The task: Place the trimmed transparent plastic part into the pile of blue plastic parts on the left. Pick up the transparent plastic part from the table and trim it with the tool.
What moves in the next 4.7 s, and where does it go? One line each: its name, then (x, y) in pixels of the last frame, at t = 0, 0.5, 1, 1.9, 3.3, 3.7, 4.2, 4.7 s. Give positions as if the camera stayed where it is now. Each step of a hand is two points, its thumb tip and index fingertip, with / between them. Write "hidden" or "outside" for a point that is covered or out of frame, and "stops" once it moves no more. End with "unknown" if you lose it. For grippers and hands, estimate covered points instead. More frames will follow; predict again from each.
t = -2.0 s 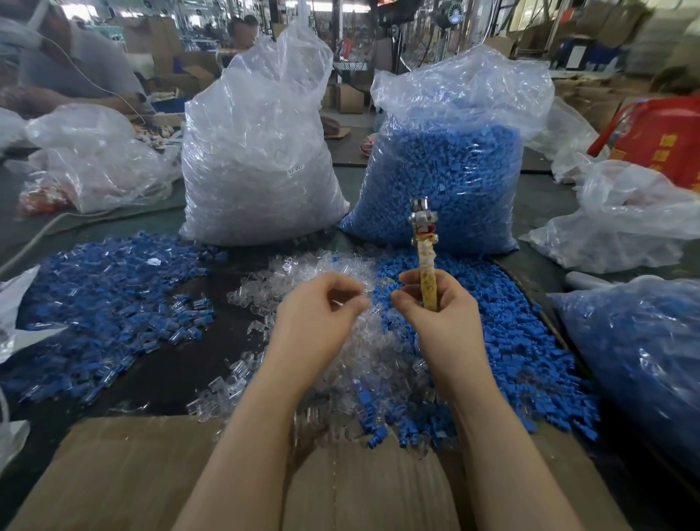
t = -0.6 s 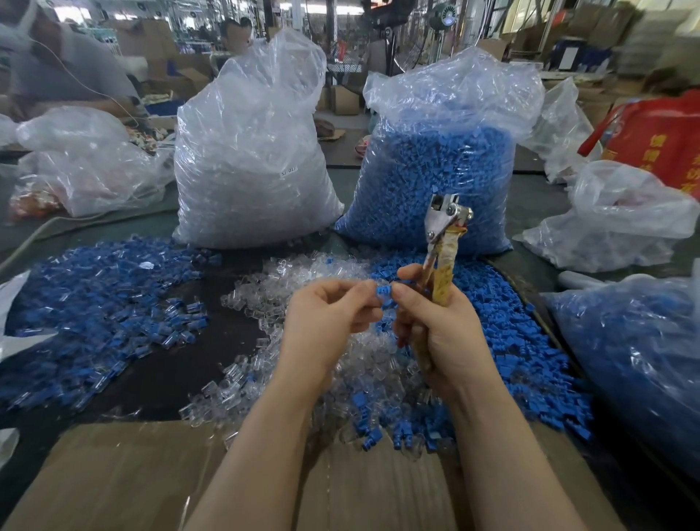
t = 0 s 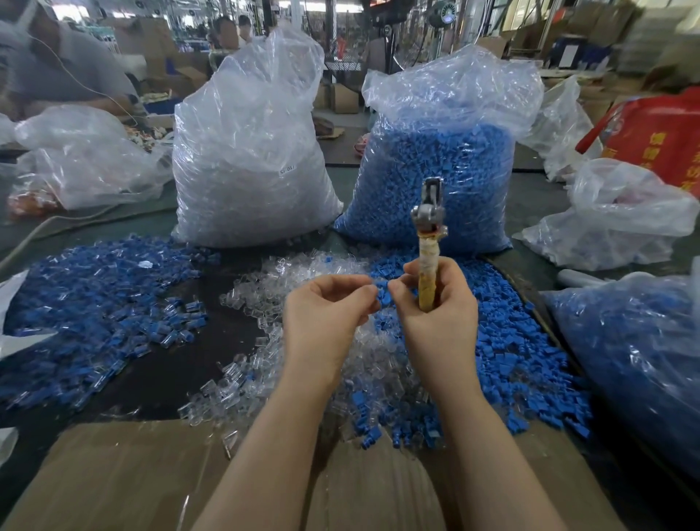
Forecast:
pliers with yellow taped handles: (429, 241) (410, 239) (399, 269) (375, 291) (423, 296) (414, 311) (413, 310) (416, 303)
small clear and blue plastic part: (377, 291) (379, 279) (352, 271) (342, 265) hidden hidden hidden hidden
left hand: (373, 290)/(371, 284) (378, 287)/(377, 276) (346, 272)/(346, 269) (335, 266)/(337, 261) (218, 305)/(221, 297) (271, 326)/(269, 318) (284, 316)/(289, 308) (313, 300)/(312, 281)
right hand: (391, 279)/(406, 275) (385, 281)/(391, 271) (387, 321)/(387, 305) (379, 350)/(376, 321) (438, 324)/(448, 328) (435, 335)/(444, 336) (432, 334)/(443, 336) (425, 334)/(437, 341)

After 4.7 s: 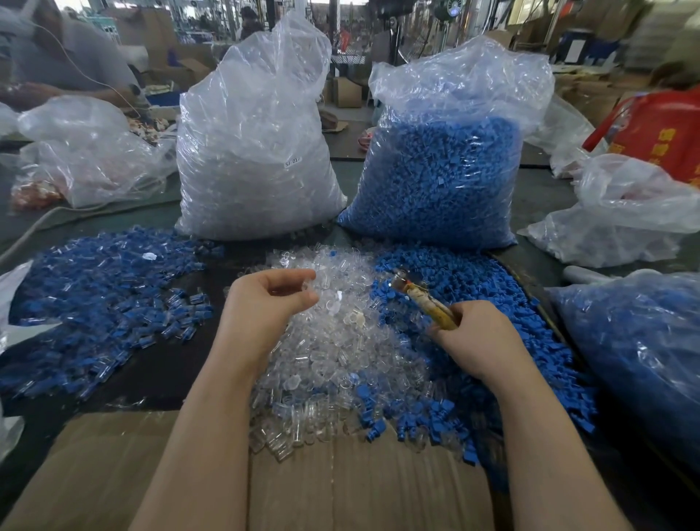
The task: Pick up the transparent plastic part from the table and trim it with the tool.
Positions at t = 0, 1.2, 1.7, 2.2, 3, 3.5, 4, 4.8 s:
pliers with yellow taped handles: (421, 298) (416, 252) (407, 250) (419, 241) (403, 240) (399, 279) (387, 286) (381, 289)
small clear and blue plastic part: (310, 284) (378, 282) (379, 283) (379, 286) (378, 272) (349, 262) stops
left hand: (319, 293)/(317, 274) (381, 288)/(372, 280) (377, 293)/(375, 277) (376, 285)/(366, 281) (379, 277)/(375, 269) (345, 266)/(343, 260) stops
right hand: (430, 329)/(441, 335) (388, 291)/(388, 281) (382, 286)/(382, 286) (388, 276)/(392, 279) (384, 281)/(381, 282) (391, 325)/(391, 314) (387, 335)/(389, 316) (397, 340)/(392, 330)

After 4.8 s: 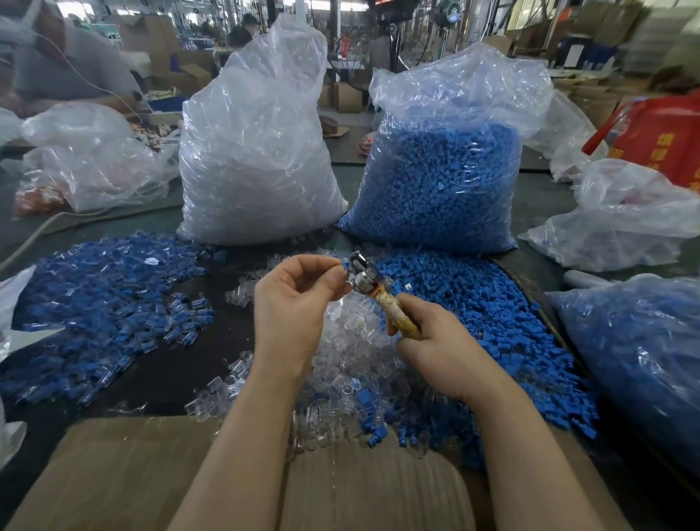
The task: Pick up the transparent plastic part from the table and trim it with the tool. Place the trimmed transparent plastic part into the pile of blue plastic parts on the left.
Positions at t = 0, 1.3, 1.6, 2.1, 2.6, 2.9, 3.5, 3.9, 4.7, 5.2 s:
pliers with yellow taped handles: (382, 294) (407, 321) (406, 320) (407, 315) (423, 265) (423, 254) (402, 257) (408, 252) (396, 284) (388, 290)
small clear and blue plastic part: hidden hidden hidden hidden (335, 282) (363, 276) (382, 288) (386, 286) (358, 264) (356, 262)
left hand: (342, 272)/(341, 265) (266, 329)/(270, 318) (272, 327)/(283, 315) (279, 326)/(285, 326) (332, 278)/(337, 284) (357, 272)/(358, 288) (374, 292)/(375, 287) (381, 291)/(386, 281) (354, 268)/(352, 266) (350, 266)/(350, 265)
right hand: (398, 345)/(393, 336) (430, 341)/(439, 343) (432, 343)/(438, 346) (421, 333)/(436, 329) (413, 296)/(416, 301) (399, 287)/(408, 297) (388, 288)/(403, 301) (390, 289)/(393, 296) (390, 331)/(389, 322) (386, 339)/(393, 323)

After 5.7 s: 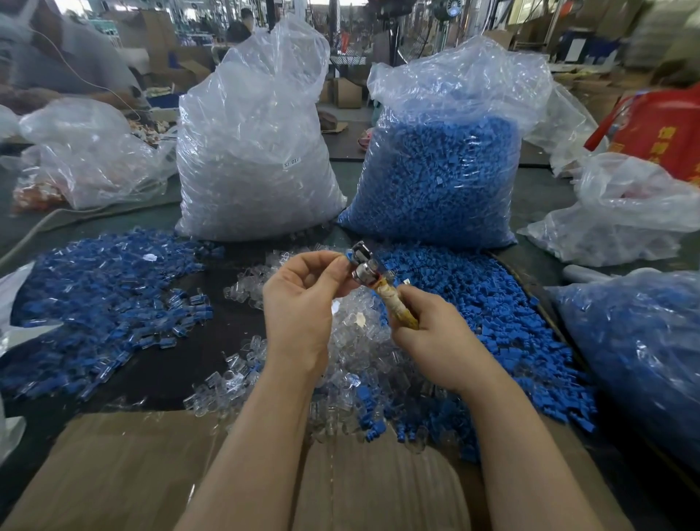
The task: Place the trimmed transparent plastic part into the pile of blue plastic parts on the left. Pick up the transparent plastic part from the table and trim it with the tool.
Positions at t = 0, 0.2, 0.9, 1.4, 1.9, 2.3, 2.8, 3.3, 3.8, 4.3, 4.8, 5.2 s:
pliers with yellow taped handles: (382, 285) (380, 284) (427, 291) (406, 313) (404, 318) (408, 302) (410, 278) (417, 262) (424, 252) (419, 250) (415, 246) (405, 248)
small clear and blue plastic part: hidden hidden hidden hidden hidden hidden hidden (346, 296) (377, 288) (380, 282) (385, 271) (377, 277)
right hand: (393, 333)/(399, 329) (393, 332)/(397, 327) (435, 313)/(444, 319) (427, 337)/(434, 337) (427, 343)/(433, 341) (424, 324)/(435, 315) (409, 305)/(416, 299) (406, 290)/(407, 289) (401, 283)/(403, 285) (388, 279)/(395, 281) (389, 274)/(395, 281) (382, 282)/(378, 280)

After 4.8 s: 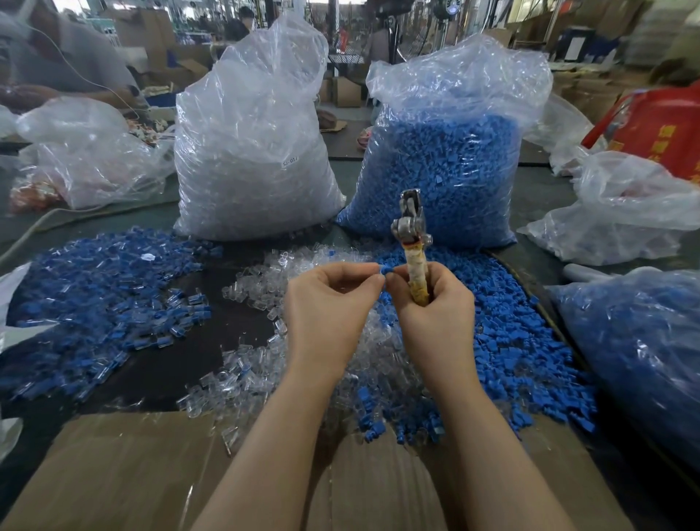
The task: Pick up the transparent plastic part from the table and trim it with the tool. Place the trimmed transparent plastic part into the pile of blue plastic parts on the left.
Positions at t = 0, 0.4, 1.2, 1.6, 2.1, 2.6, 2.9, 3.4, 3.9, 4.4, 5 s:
pliers with yellow taped handles: (413, 245) (403, 248) (383, 287) (380, 287) (408, 295) (405, 314) (405, 315) (413, 291) (421, 271) (415, 288) (393, 315)
small clear and blue plastic part: (384, 270) (376, 276) (352, 256) (350, 256) hidden hidden hidden hidden hidden hidden hidden
left hand: (381, 277)/(379, 265) (373, 272)/(372, 267) (347, 262)/(345, 256) (345, 262)/(344, 256) (176, 309)/(172, 305) (268, 317)/(267, 304) (276, 323)/(280, 314) (280, 323)/(285, 310) (290, 305)/(289, 305) (338, 287)/(339, 289) (342, 290)/(342, 290)
right hand: (388, 273)/(394, 280) (381, 282)/(376, 279) (382, 328)/(387, 317) (386, 328)/(385, 325) (418, 318)/(426, 326) (423, 338)/(432, 338) (420, 336)/(435, 335) (417, 310)/(431, 321) (410, 306)/(420, 308) (416, 312)/(425, 322) (410, 338)/(417, 336)

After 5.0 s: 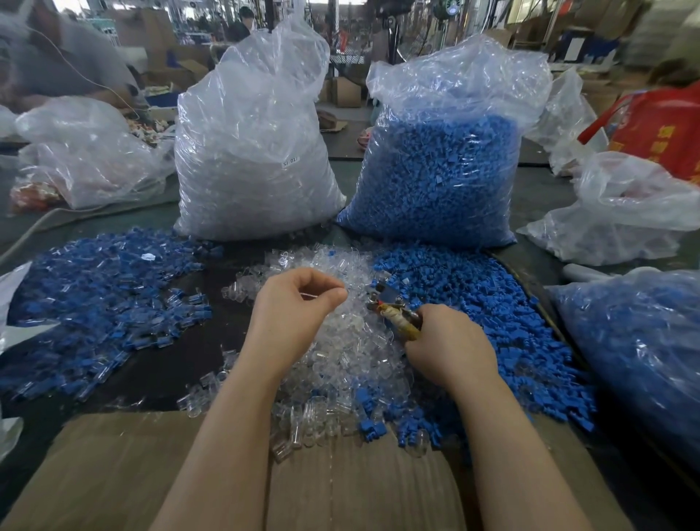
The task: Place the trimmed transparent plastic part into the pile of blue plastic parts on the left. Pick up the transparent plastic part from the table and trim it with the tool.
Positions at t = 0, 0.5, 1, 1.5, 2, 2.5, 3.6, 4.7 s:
pliers with yellow taped handles: (395, 314) (407, 288) (425, 250) (407, 255) (423, 249) (409, 251) (393, 289) (412, 310)
small clear and blue plastic part: (345, 289) (349, 281) (384, 283) (386, 282) (388, 284) (387, 274) (365, 267) hidden
left hand: (344, 290)/(344, 289) (347, 281)/(344, 281) (383, 284)/(374, 284) (384, 287)/(374, 281) (385, 283)/(379, 277) (384, 284)/(384, 276) (359, 272)/(358, 266) (200, 298)/(204, 288)
right hand: (412, 337)/(419, 336) (404, 311)/(419, 315) (397, 282)/(401, 289) (390, 288)/(391, 286) (391, 279)/(400, 284) (391, 281)/(393, 284) (401, 329)/(393, 325) (430, 332)/(438, 335)

